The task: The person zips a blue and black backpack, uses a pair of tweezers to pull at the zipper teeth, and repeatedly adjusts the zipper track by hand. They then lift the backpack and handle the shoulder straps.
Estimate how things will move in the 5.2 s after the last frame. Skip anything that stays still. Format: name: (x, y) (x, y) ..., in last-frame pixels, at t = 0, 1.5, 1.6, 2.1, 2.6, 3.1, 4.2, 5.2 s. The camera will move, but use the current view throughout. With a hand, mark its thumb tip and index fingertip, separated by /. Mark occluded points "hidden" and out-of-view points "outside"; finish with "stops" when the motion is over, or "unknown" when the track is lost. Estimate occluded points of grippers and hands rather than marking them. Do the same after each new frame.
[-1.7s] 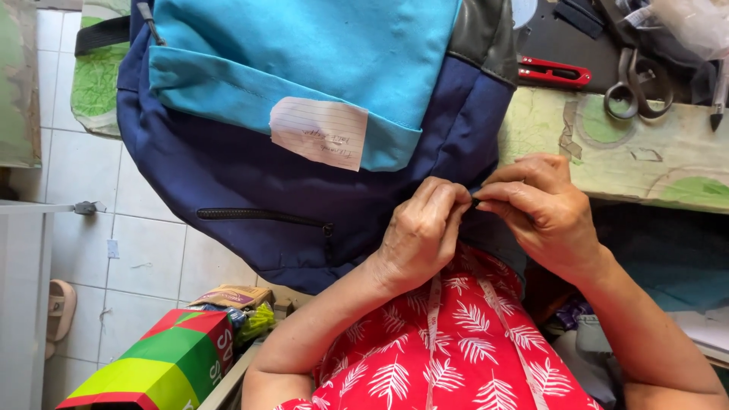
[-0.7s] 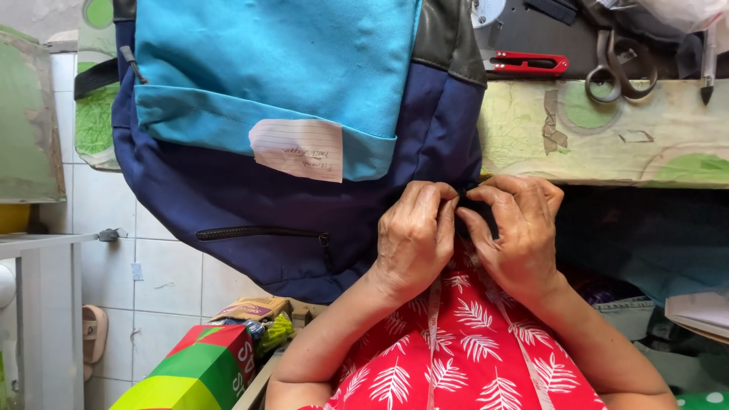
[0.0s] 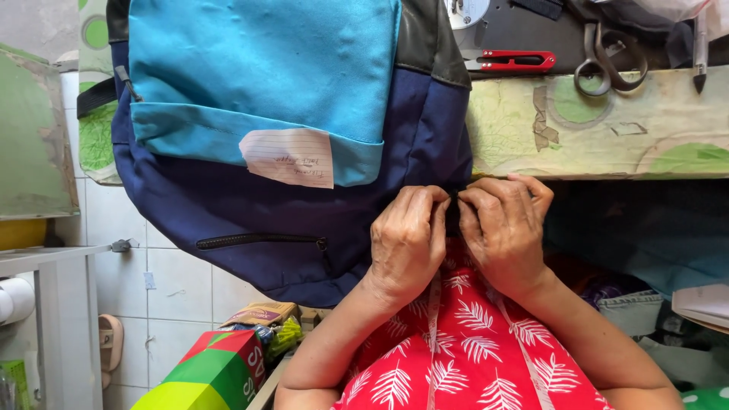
left hand: (441, 199)/(445, 201) (444, 201)/(451, 212) (442, 200)/(449, 211) (449, 200)/(456, 195) (446, 199)/(452, 202) (457, 196)/(459, 198) (455, 192)/(452, 204) (420, 193)/(435, 181)
right hand: (464, 198)/(464, 195) (468, 215)/(461, 208) (468, 215)/(463, 208) (469, 216)/(465, 215) (469, 217)/(465, 219) (469, 217)/(469, 217) (462, 214)/(459, 212) (464, 219)/(460, 215)

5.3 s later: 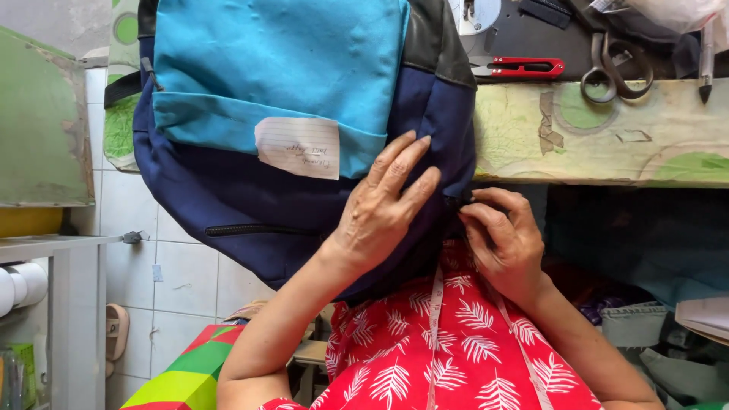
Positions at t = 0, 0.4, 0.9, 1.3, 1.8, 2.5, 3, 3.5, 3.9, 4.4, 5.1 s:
blue and black backpack: (305, 120) (289, 96) (285, 101) (281, 109) (272, 118) (277, 128) (266, 125) (239, 71) (245, 97) (230, 112) (241, 105)
left hand: (424, 177)/(438, 168) (416, 140)/(421, 125) (429, 151)/(429, 148) (459, 164)/(442, 166) (452, 152)/(435, 155) (219, 190)/(217, 186) (188, 225)/(193, 213) (124, 155)/(137, 136) (291, 283)/(293, 264) (329, 277)/(331, 288) (355, 237)/(308, 229)
right hand: (463, 214)/(464, 206) (459, 185)/(462, 176) (459, 184)/(462, 178) (463, 182)/(460, 181) (421, 258)/(418, 252) (483, 207)/(482, 190) (427, 155)/(444, 121) (418, 65)/(421, 50) (400, 187)/(385, 173) (368, 198)/(368, 192) (362, 218)/(361, 210)

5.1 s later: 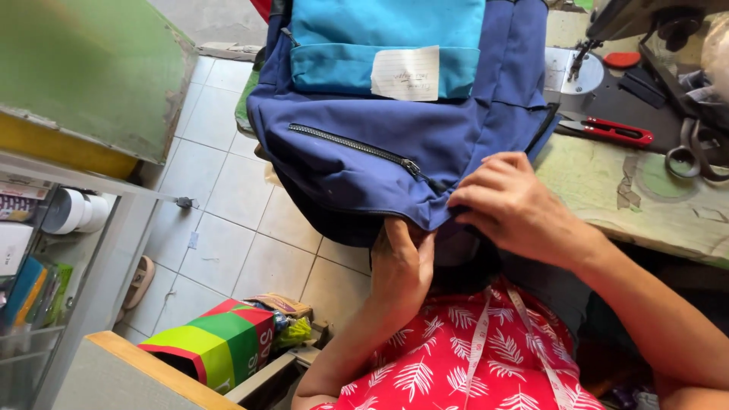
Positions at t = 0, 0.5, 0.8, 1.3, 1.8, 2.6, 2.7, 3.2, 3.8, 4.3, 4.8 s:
blue and black backpack: (399, 91) (372, 93) (372, 90) (386, 87) (396, 80) (349, 74) (355, 81) (392, 87) (389, 73) (366, 63) (74, 49)
left hand: (435, 225)/(402, 206) (411, 243)/(394, 236) (359, 242)/(347, 253) (311, 217)/(300, 216) (287, 127)/(253, 127) (277, 187)/(264, 193) (291, 194)/(274, 213) (456, 179)/(449, 163) (421, 27)/(411, 57) outside/(273, 28) unknown
right hand: (452, 208)/(454, 200) (459, 202)/(442, 205) (483, 178)/(479, 176) (510, 164)/(510, 163) (518, 159)/(541, 128) outside (497, 12)/outside (511, 37)/(513, 43) (535, 26)/outside (579, 54)/outside (222, 165)/(212, 90)

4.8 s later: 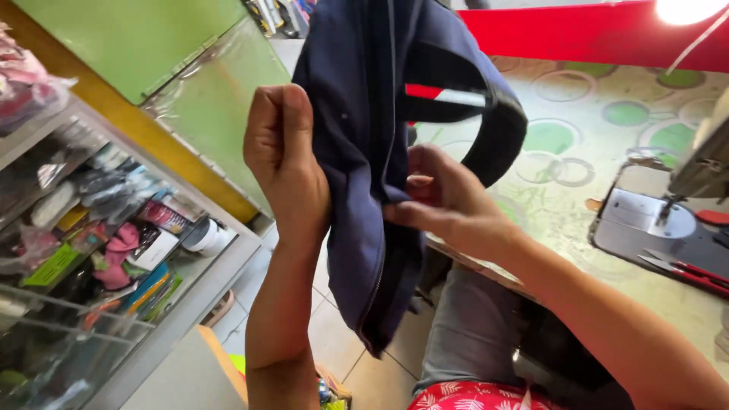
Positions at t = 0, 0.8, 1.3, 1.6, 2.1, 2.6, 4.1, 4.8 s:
blue and black backpack: (370, 148) (471, 245) (472, 228) (469, 226) (480, 213) (488, 214) (503, 222) (498, 222)
left hand: (297, 93)/(301, 131) (496, 198)/(478, 176) (498, 225)/(502, 208) unknown
right hand: (393, 211)/(398, 173) (572, 206)/(562, 190) (545, 222)/(532, 212) (550, 190)/(536, 180) (554, 174)/(547, 180) (576, 183)/(557, 179) (560, 238)/(558, 232) (554, 245)/(551, 240)

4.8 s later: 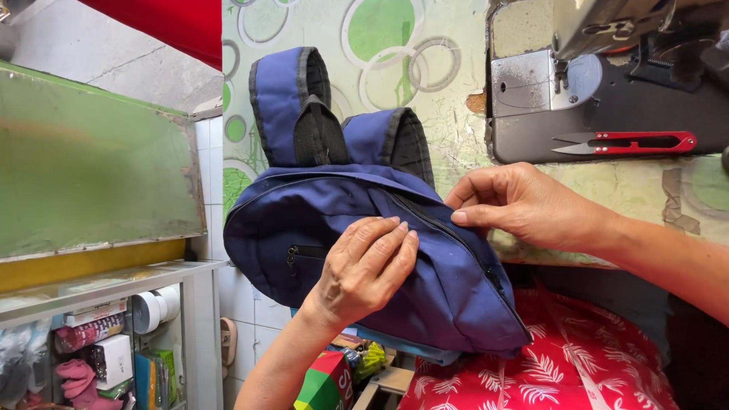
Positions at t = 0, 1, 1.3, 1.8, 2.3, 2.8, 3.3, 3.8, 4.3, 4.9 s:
blue and black backpack: (370, 253) (328, 222) (334, 221) (333, 225) (334, 229) (332, 238) (357, 340) (411, 334) (407, 367) (409, 348)
left hand: (415, 246)/(418, 239) (290, 188)/(299, 181) (304, 181)/(321, 169) (388, 226)/(396, 236) (388, 245)/(399, 246) (363, 214)/(356, 211) (282, 377)/(271, 351) (421, 343)/(413, 317) (477, 329)/(478, 326) (497, 337)/(489, 320)
right hand: (453, 219)/(446, 213) (455, 281)/(439, 262) (472, 262)/(458, 222) (467, 274)/(454, 232) (476, 278)/(455, 245) (474, 311)/(478, 283) (551, 304)/(550, 294) (585, 305)/(578, 281) (576, 279)/(566, 250) (482, 247)/(480, 247)

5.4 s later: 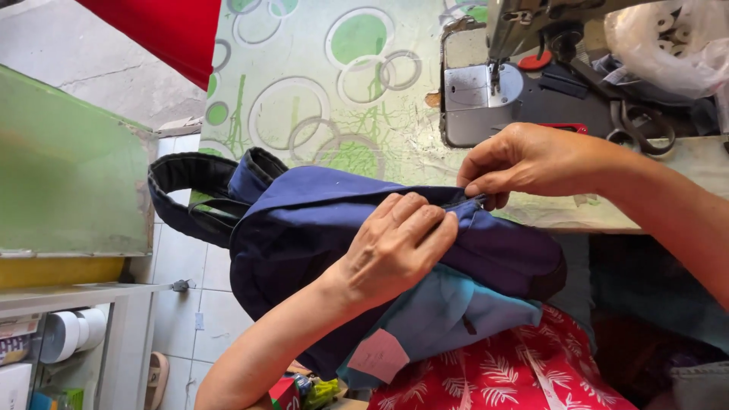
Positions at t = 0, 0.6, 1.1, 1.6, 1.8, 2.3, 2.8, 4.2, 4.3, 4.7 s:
blue and black backpack: (382, 264) (383, 265) (382, 265) (379, 266) (379, 267) (350, 306) (200, 379) (246, 395) (245, 391) (278, 353)
left hand: (449, 217)/(451, 218) (447, 215)/(442, 204) (449, 206)/(465, 206) (456, 201)/(444, 170) (455, 200)/(444, 197) (381, 271)/(382, 242) (121, 372)/(109, 360) (208, 375)/(224, 366) (231, 362)/(239, 358) (257, 335)/(258, 343)
right hand: (467, 193)/(463, 201) (475, 196)/(462, 199) (471, 194)/(463, 200) (486, 190)/(465, 189) (484, 200)/(470, 186) (466, 307)/(456, 269) (274, 310)/(244, 279) (272, 337)/(234, 339) (274, 327)/(238, 328) (347, 290)/(302, 292)

